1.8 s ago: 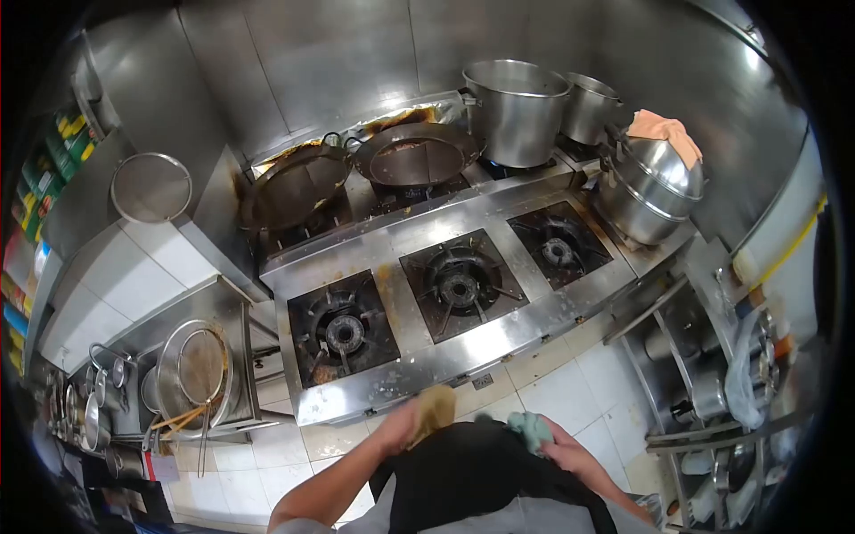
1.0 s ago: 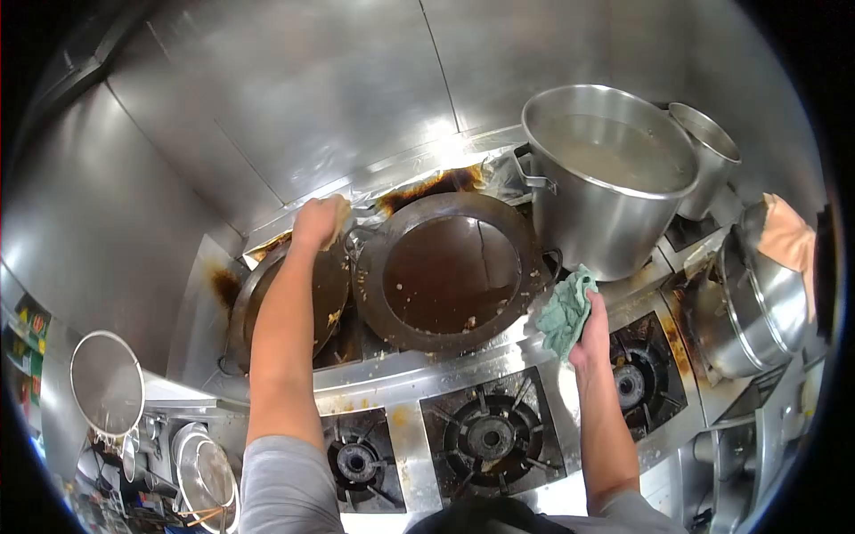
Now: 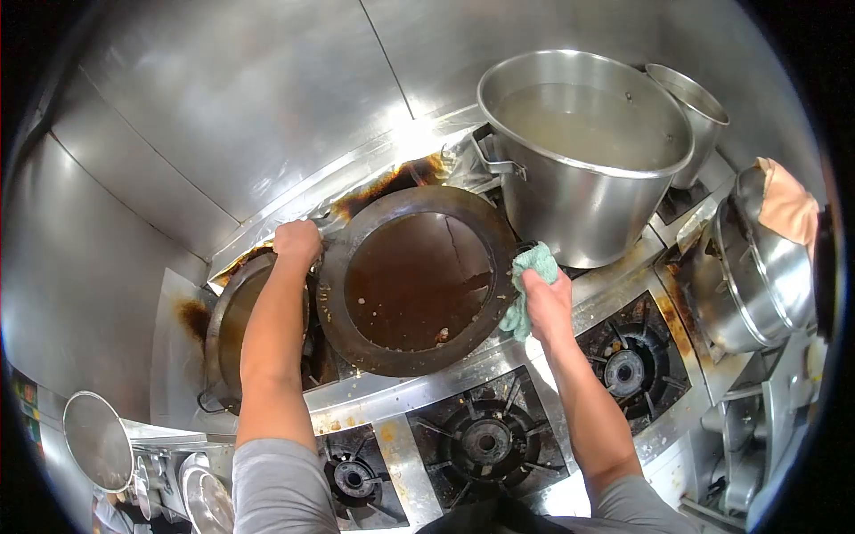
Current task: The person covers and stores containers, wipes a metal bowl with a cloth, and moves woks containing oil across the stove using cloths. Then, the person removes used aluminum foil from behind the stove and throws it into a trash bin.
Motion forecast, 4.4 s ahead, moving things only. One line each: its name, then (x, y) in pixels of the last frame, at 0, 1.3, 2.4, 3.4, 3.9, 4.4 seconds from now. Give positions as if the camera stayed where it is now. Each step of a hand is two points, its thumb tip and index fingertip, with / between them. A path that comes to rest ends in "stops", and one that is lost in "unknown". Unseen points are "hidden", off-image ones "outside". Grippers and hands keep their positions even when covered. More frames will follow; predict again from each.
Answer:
large dark two-handled wok: (417, 280) (445, 328) (384, 453) outside outside outside
tan cloth: hidden (300, 286) (242, 436) outside outside outside
green cloth: (529, 286) (595, 324) (564, 415) outside outside outside
left hand: (309, 241)/(306, 242) (313, 273)/(303, 285) (233, 424)/(245, 426) outside outside outside
right hand: (525, 273)/(521, 267) (595, 306)/(588, 298) (560, 398)/(547, 388) outside outside outside

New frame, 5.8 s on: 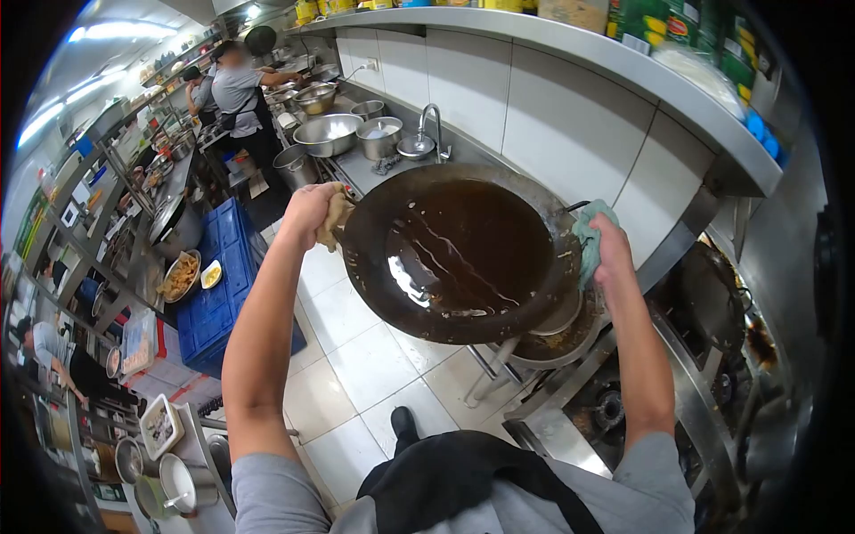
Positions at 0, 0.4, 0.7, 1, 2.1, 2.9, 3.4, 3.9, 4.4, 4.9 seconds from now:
large dark two-handled wok: (462, 254) (391, 208) (345, 178) (326, 158) (309, 133) (317, 129) (321, 130) stops
tan cloth: (334, 219) (292, 181) (271, 163) (263, 151) (268, 132) (274, 132) stops
green cloth: (590, 238) (517, 197) (447, 161) (412, 141) (367, 116) (373, 112) (381, 111) (376, 108) stops
left hand: (337, 187)/(349, 194) (297, 154)/(303, 160) (273, 142)/(278, 145) (262, 131)/(264, 132) (267, 119)/(269, 119) (273, 119)/(275, 120) stops
right hand: (592, 219)/(584, 217) (517, 181)/(512, 179) (447, 145)/(445, 143) (412, 127)/(411, 128) (367, 106)/(368, 110) (374, 101)/(373, 104) (377, 101)/(382, 106) (374, 98)/(376, 102) stops

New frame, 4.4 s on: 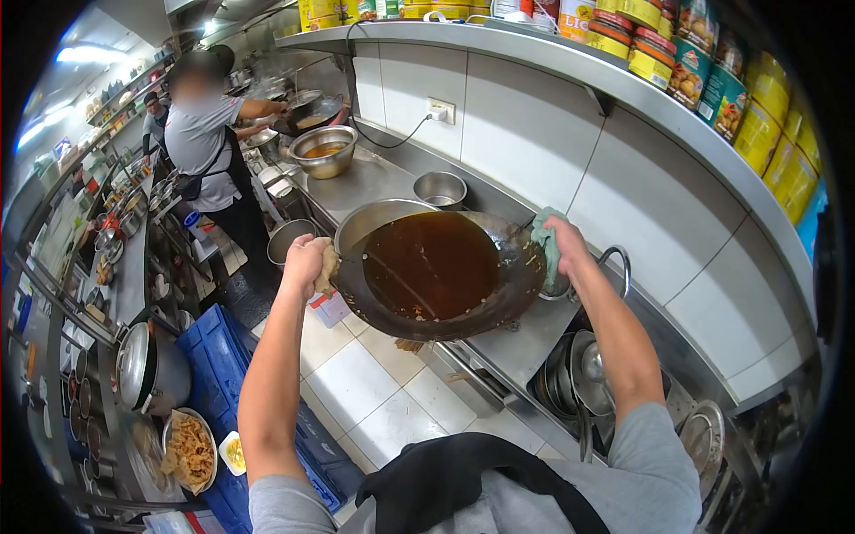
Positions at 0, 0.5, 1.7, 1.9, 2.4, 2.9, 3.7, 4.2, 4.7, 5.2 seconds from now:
large dark two-handled wok: (438, 275) (443, 274) (445, 272) (446, 272) (447, 270) (447, 265) (429, 246) (427, 237) (431, 232) (437, 233)
tan cloth: (327, 267) (327, 267) (326, 267) (326, 267) (327, 267) (325, 265) (315, 252) (311, 247) (314, 252) (322, 255)
green cloth: (545, 242) (549, 238) (555, 234) (556, 234) (555, 230) (555, 225) (534, 207) (532, 190) (536, 184) (542, 174)
left hand: (321, 241)/(317, 234) (322, 240)/(317, 233) (324, 240)/(321, 236) (321, 240)/(327, 239) (323, 240)/(330, 239) (323, 239)/(331, 242) (312, 225)/(320, 232) (308, 222)/(316, 231) (312, 225)/(322, 235) (320, 229)/(329, 236)

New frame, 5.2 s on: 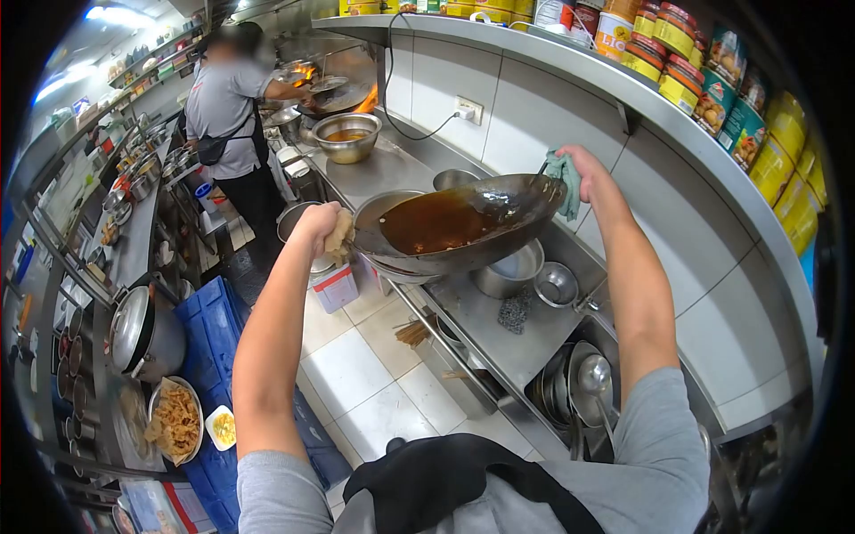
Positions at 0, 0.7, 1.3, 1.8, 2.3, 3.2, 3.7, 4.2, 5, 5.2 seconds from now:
large dark two-handled wok: (457, 226) (469, 226) (481, 227) (480, 242) (504, 301) (554, 417) (580, 422) (591, 429) (590, 401) (600, 392)
tan cloth: (339, 234) (353, 240) (362, 250) (361, 235) (391, 240) (523, 331) (584, 332) (612, 337) (626, 310) (647, 302)
green cloth: (564, 182) (567, 173) (571, 168) (588, 213) (632, 319) (634, 489) (638, 502) (637, 513) (623, 492) (615, 489)
left hand: (341, 208)/(349, 216) (353, 218)/(361, 229) (366, 224)/(372, 235) (366, 208)/(371, 219) (405, 212)/(400, 203) (546, 321)/(540, 293) (605, 328)/(599, 306) (628, 337)/(631, 313) (644, 312)/(632, 305) (662, 303)/(654, 297)
right hand: (555, 152)/(550, 159) (559, 145)/(555, 152) (561, 142)/(558, 150) (589, 188)/(579, 193) (642, 295)/(630, 294) (648, 479)/(643, 473) (652, 496)/(650, 488) (651, 507)/(649, 499) (640, 488)/(636, 480) (631, 485)/(631, 478)

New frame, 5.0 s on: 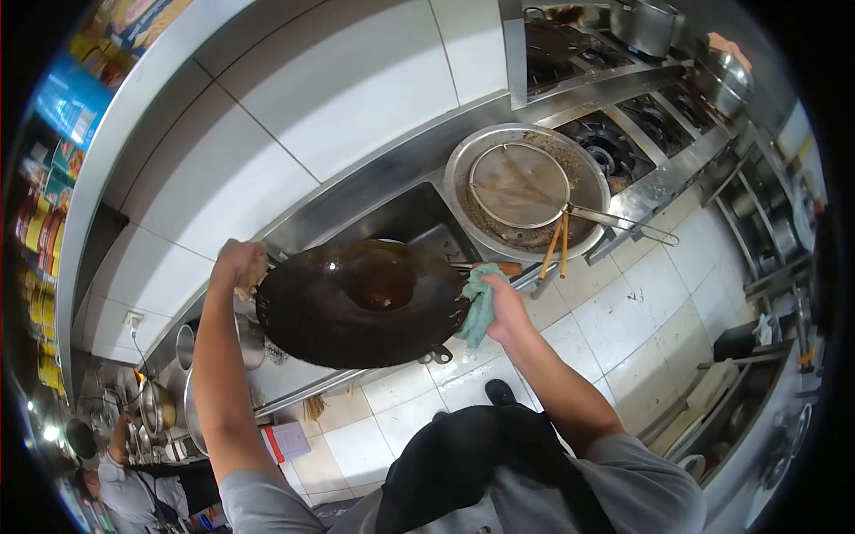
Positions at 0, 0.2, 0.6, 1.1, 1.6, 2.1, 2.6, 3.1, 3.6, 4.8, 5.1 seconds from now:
large dark two-handled wok: (363, 303) (367, 278) (372, 271) (394, 286) (388, 253) stops
tan cloth: (252, 271) (266, 224) (273, 210) (284, 269) (291, 299) (250, 479) (224, 453) (223, 451) (215, 426) (354, 458) (508, 436)
green cloth: (478, 302) (477, 302) (477, 302) (502, 292) (504, 312) (307, 417) (198, 335) (179, 350) (155, 348) (423, 446) (527, 438)
left hand: (258, 247)/(253, 258) (272, 204)/(268, 209) (282, 189)/(278, 194) (284, 257)/(277, 257) (278, 322)/(266, 308) (235, 481)/(235, 475) (206, 455)/(207, 455) (205, 451)/(205, 450) (200, 428)/(200, 426) (342, 464)/(348, 454) (503, 462)/(518, 437)
right hand: (485, 276)/(474, 275) (487, 274)/(476, 273) (489, 275)/(481, 275) (504, 275)/(496, 271) (496, 306)/(502, 291) (284, 421)/(285, 415) (178, 334)/(186, 336) (165, 359)/(171, 357) (142, 356)/(149, 352) (411, 466)/(424, 454) (515, 446)/(513, 433)

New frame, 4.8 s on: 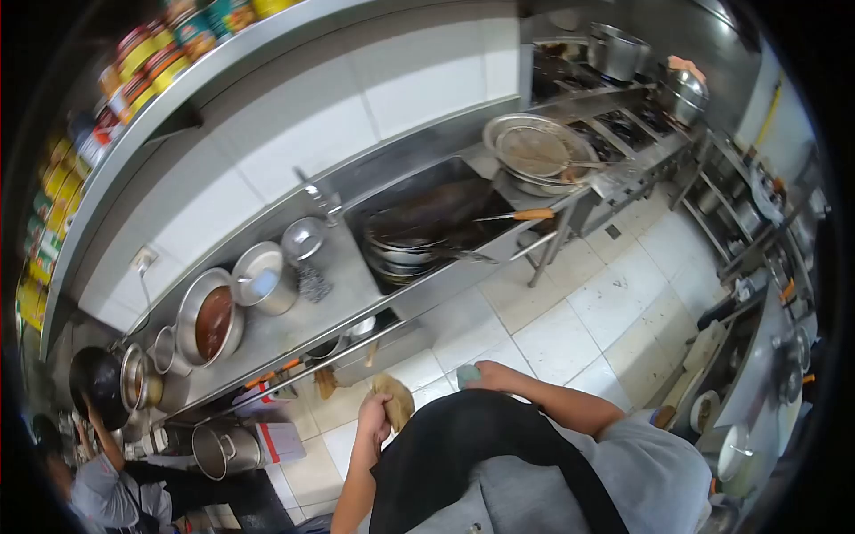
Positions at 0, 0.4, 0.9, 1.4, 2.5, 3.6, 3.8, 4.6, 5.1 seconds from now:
tan cloth: (394, 399) (553, 332) (611, 342) (664, 320) (760, 374) (760, 374) (760, 374) (760, 374) hidden
green cloth: (468, 376) (570, 329) (625, 344) (679, 316) (756, 400) (756, 400) (756, 400) (756, 400) hidden
clear drinking glass: hidden (785, 335) (785, 335) (785, 335) (793, 328) (776, 240) (774, 224) (805, 279) (813, 332)
left hand: (389, 396)/(393, 386) (564, 335)/(568, 317) (633, 314)/(633, 314) (794, 261)/(790, 281) (787, 329)/(796, 317) (777, 237)/(780, 234) (775, 222)/(778, 219) (804, 271)/(808, 278) unknown
right hand: (466, 385)/(474, 378) (570, 318)/(563, 313) (633, 335)/(621, 331) (688, 311)/(678, 303) (766, 346)/(772, 353) (759, 326)/(752, 320) (762, 326)/(751, 330) (764, 315)/(752, 320) (764, 287)/(756, 290)

